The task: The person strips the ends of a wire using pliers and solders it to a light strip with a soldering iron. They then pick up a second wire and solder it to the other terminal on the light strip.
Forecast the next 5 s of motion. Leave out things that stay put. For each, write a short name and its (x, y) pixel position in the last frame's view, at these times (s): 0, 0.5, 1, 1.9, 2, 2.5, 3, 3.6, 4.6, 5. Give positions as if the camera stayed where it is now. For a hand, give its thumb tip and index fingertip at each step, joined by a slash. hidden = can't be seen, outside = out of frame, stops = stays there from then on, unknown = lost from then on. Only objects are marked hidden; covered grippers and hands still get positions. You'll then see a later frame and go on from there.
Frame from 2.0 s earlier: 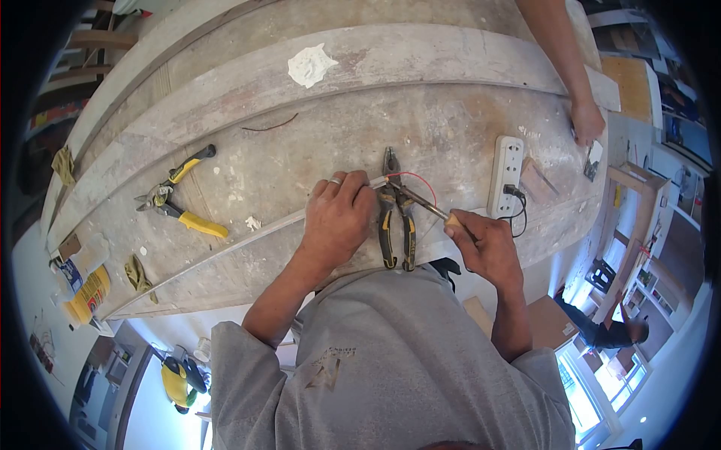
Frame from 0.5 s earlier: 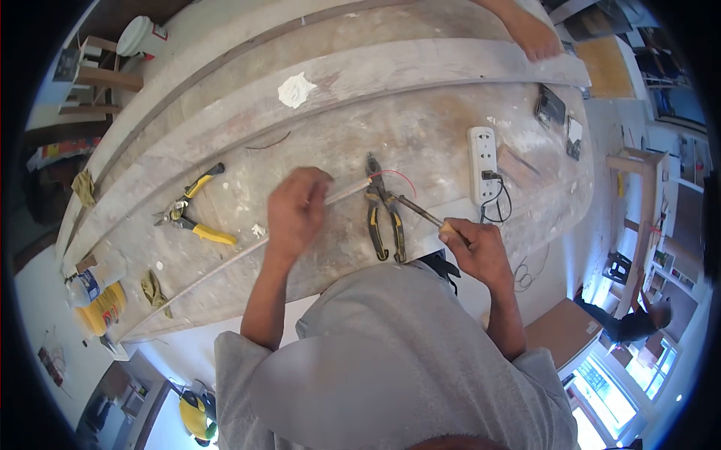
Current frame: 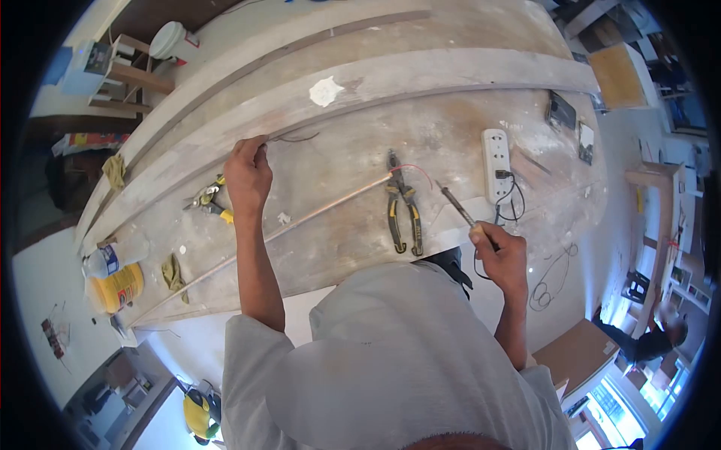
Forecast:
soldering iron with wooden handle: (466, 216) (477, 210) (472, 204) (472, 214) (471, 215) (458, 229) (457, 226) (458, 164) (446, 155) (446, 155)
short black wire: (296, 139) (296, 139) (296, 139) (301, 147) (302, 148) (380, 144) (406, 141) hidden (381, 165) (383, 192)
left hand: (264, 147)/(268, 135) (272, 155)/(270, 142) (293, 170)/(297, 157) (291, 154)/(294, 147) (293, 154)/(296, 147) (377, 145)/(379, 140) (403, 143)/(408, 141) (391, 130)/(393, 124) (380, 164)/(380, 157) (390, 192)/(389, 185)
right hand: (473, 234)/(475, 224) (484, 228)/(482, 218) (481, 222)/(479, 214) (476, 231)/(478, 221) (475, 232)/(477, 222) (465, 249)/(463, 239) (464, 248)/(464, 239) (462, 186)/(469, 173) (412, 195)/(421, 171) (411, 212)/(411, 208)

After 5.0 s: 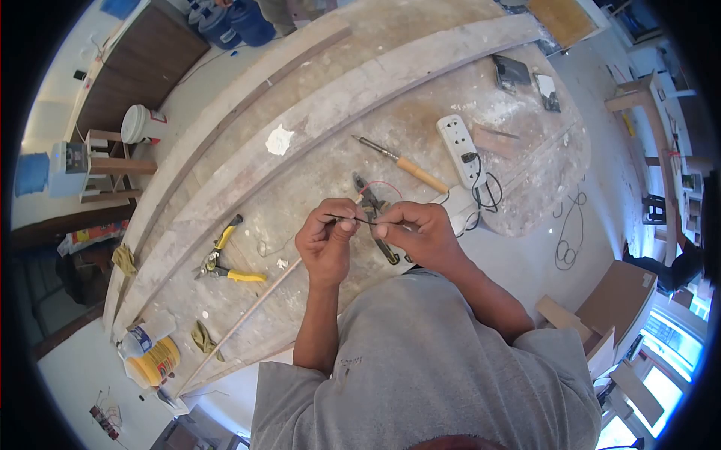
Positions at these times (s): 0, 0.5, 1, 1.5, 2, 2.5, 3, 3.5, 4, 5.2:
soldering iron with wooden handle: (399, 161) (399, 161) (399, 161) (399, 161) (399, 161) (395, 162) (397, 161) (449, 170) (456, 213) (405, 215)
short black wire: (347, 218) (333, 211) (348, 216) (319, 204) (325, 209) (341, 178) (375, 171) (383, 202) (385, 181) (384, 177)
left hand: (350, 218)/(347, 211) (338, 214)/(336, 207) (350, 215)/(348, 210) (321, 206)/(317, 198) (329, 212)/(325, 201) (336, 175)/(336, 169) (367, 175)/(369, 169) (375, 199)/(380, 197) (377, 182)/(381, 177) (377, 181)/(378, 178)
right hand: (380, 227)/(379, 224) (386, 221)/(388, 227) (387, 225)/(388, 221) (363, 232)/(370, 215) (365, 224)/(364, 225) (417, 181)/(423, 177) (413, 175)/(418, 163) (451, 194)/(454, 189) (462, 235)/(463, 227) (425, 228)/(424, 212)

